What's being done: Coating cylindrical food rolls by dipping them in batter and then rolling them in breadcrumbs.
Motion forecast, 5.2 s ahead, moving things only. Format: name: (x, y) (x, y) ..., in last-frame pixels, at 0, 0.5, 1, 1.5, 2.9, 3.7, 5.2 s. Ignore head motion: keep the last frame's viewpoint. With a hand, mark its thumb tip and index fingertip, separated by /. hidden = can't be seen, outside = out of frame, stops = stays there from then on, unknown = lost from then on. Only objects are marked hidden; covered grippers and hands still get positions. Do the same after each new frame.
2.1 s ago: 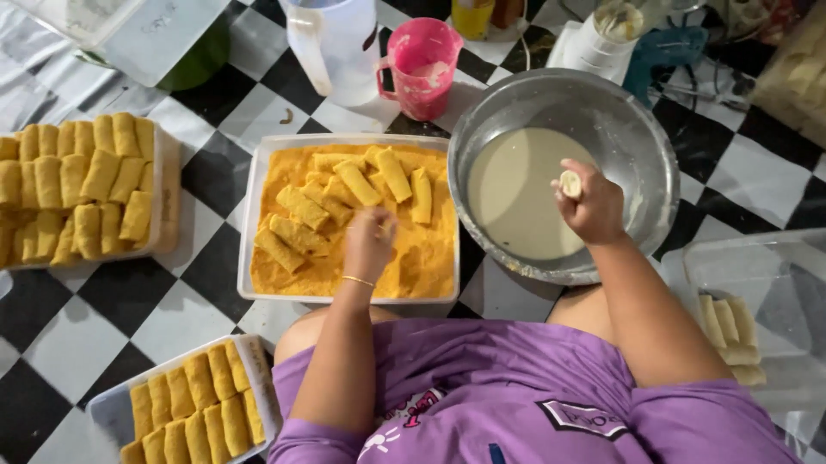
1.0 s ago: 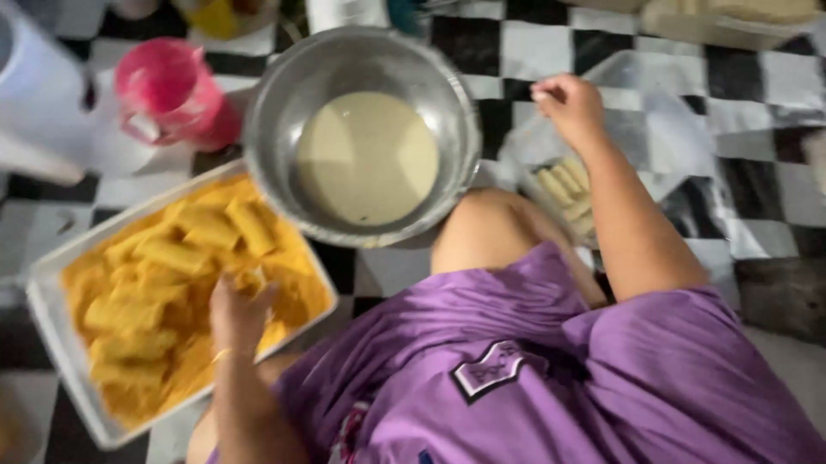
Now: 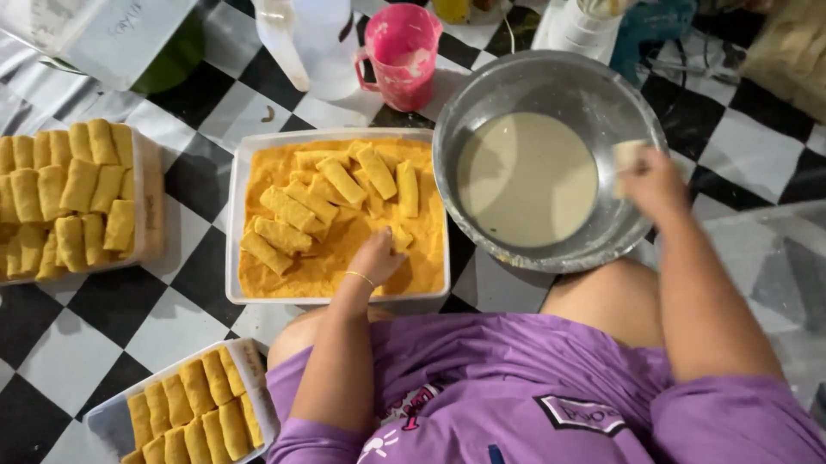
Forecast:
cylindrical food roll: (398, 237) (357, 185) (341, 177) stops
cylindrical food roll: (627, 165) (547, 179) (599, 164) (410, 241) (403, 244) (314, 186) (314, 186)
cylindrical food roll: hidden hidden hidden hidden (553, 183) (562, 144) (406, 228)
left hand: (402, 258)/(392, 244) (358, 208)/(349, 192) (419, 252)/(396, 235) (418, 249)/(398, 233) (408, 262)/(398, 230) (349, 238)/(345, 227) (412, 240)/(392, 232)
right hand: (629, 175)/(637, 161) (551, 177)/(552, 171) (583, 168)/(608, 143) (465, 199)/(465, 188) (553, 192)/(559, 174) (544, 152)/(548, 136) unknown

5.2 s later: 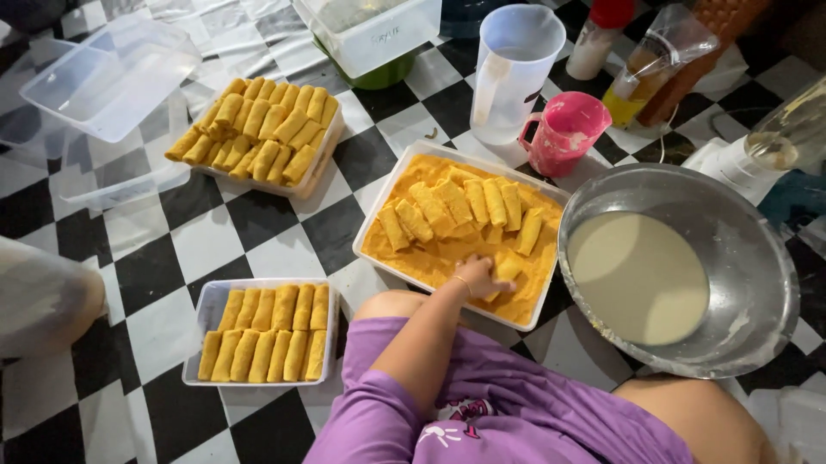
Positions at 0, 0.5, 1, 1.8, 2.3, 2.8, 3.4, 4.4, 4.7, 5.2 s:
cylindrical food roll: (503, 275) (499, 277) (505, 276) (464, 223) (469, 189) stops
cylindrical food roll: hidden hidden (811, 380) (666, 287) (700, 265) (636, 263) (501, 275) (510, 285) (504, 279) (534, 230)
cylindrical food roll: hidden hidden hidden hidden hidden hidden hidden outside (729, 301) (653, 286)
left hand: (511, 286)/(491, 271) (498, 258)/(474, 258) (508, 295)/(490, 282) (461, 217)/(459, 209) (520, 290)/(526, 275) (501, 284)/(489, 271) (511, 289)/(496, 278) (514, 302)/(506, 277) (504, 295)/(499, 285) (531, 238)/(524, 213)

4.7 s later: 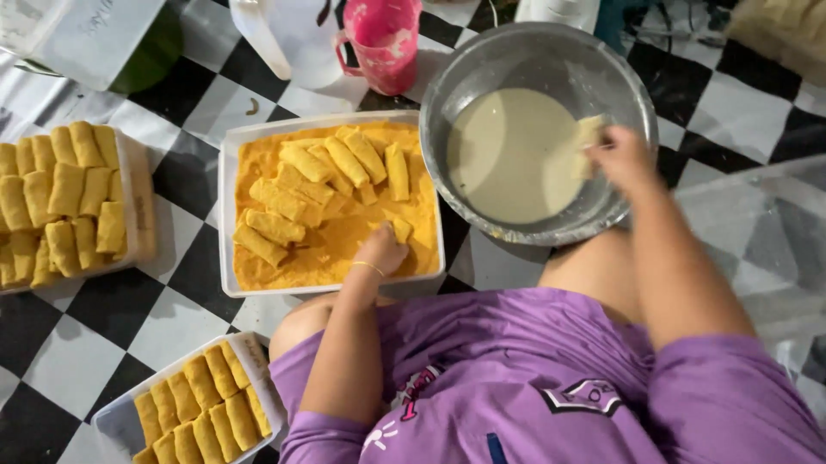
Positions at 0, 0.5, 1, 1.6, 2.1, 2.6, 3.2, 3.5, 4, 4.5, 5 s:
cylindrical food roll: (398, 228) (388, 175) (399, 175) stops
cylindrical food roll: (589, 144) (524, 164) (541, 160) (410, 237) (384, 236) (394, 234) (384, 236) (327, 241) (295, 263) stops
cylindrical food roll: hidden hidden hidden hidden hidden hidden (763, 202) (550, 151) (526, 157) (551, 130) (540, 121)
left hand: (401, 247)/(393, 238) (381, 192)/(364, 166) (400, 241)/(376, 228) (398, 230)/(391, 234) (372, 221)/(351, 220) (397, 241)/(378, 240) (393, 244)/(380, 247) (346, 254)/(323, 253) (420, 241)/(408, 213) (416, 240)/(377, 222) (407, 239)/(376, 224)
right hand: (590, 152)/(594, 141) (526, 158)/(524, 153) (534, 145)/(525, 143) (433, 212)/(425, 207) (775, 259)/(774, 261) (706, 286)/(727, 301) (779, 191)/(767, 182) (548, 162)/(556, 141) (520, 142)/(519, 139) (537, 112)/(527, 124) (533, 149)/(542, 107)

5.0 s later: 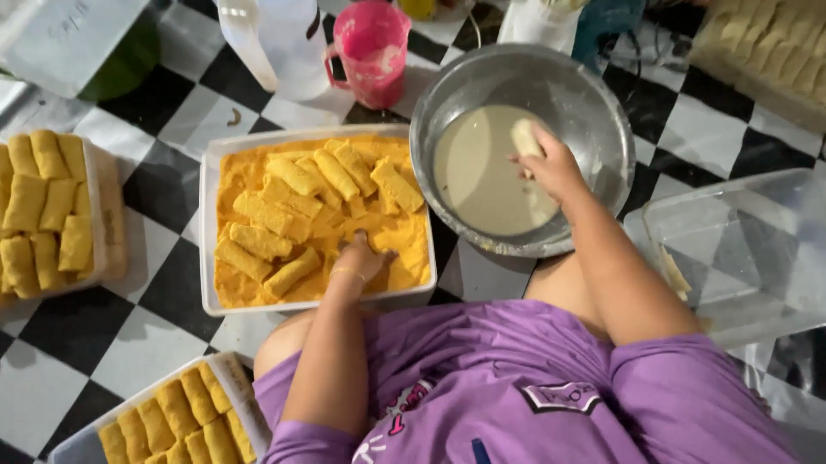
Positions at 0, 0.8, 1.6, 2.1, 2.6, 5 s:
cylindrical food roll: (527, 143) (369, 239) (383, 238) (351, 230) (312, 220) hidden
cylindrical food roll: hidden hidden (666, 187) (505, 182) (516, 184) (371, 241)
left hand: (396, 253)/(364, 237) (370, 234)/(344, 223) (385, 258)/(368, 236) (359, 257)/(350, 249) (325, 231)/(305, 212) (384, 260)/(362, 250)
right hand: (520, 170)/(528, 130) (715, 236)/(718, 232) (668, 190)/(668, 173) (509, 186)/(512, 176) (515, 173)/(506, 172) (603, 164)/(592, 160)

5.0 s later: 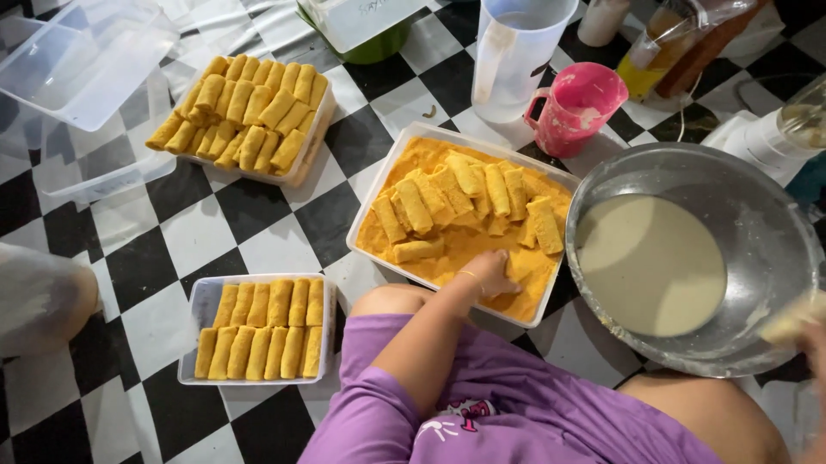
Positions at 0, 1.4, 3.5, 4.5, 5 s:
cylindrical food roll: (791, 321) (589, 257) (499, 268) stops
left hand: (517, 291)/(501, 272) (489, 282)/(473, 275) (504, 278)/(488, 258) (505, 282)/(497, 269) (504, 258)/(480, 261)
right hand: (797, 324)/(783, 314) (594, 273)/(595, 244) unknown

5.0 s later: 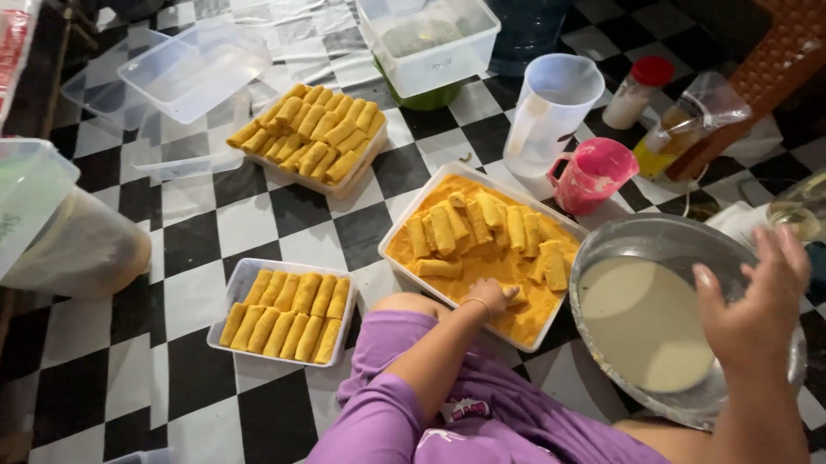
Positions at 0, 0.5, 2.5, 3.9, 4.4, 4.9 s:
cylindrical food roll: (512, 295) (511, 291) (513, 294) (467, 208) stops
cylindrical food roll: hidden hidden hidden (666, 309) (612, 280) (510, 289)
left hand: (517, 288)/(493, 290) (506, 301)/(501, 294) (509, 312)/(498, 294) (514, 250)/(514, 243) (508, 301)/(495, 285) (515, 305)/(504, 288)
right hand: (702, 274)/(760, 230) outside/(821, 402) outside (671, 298)/(654, 295) (610, 303)/(624, 277) (735, 360)/(745, 349)

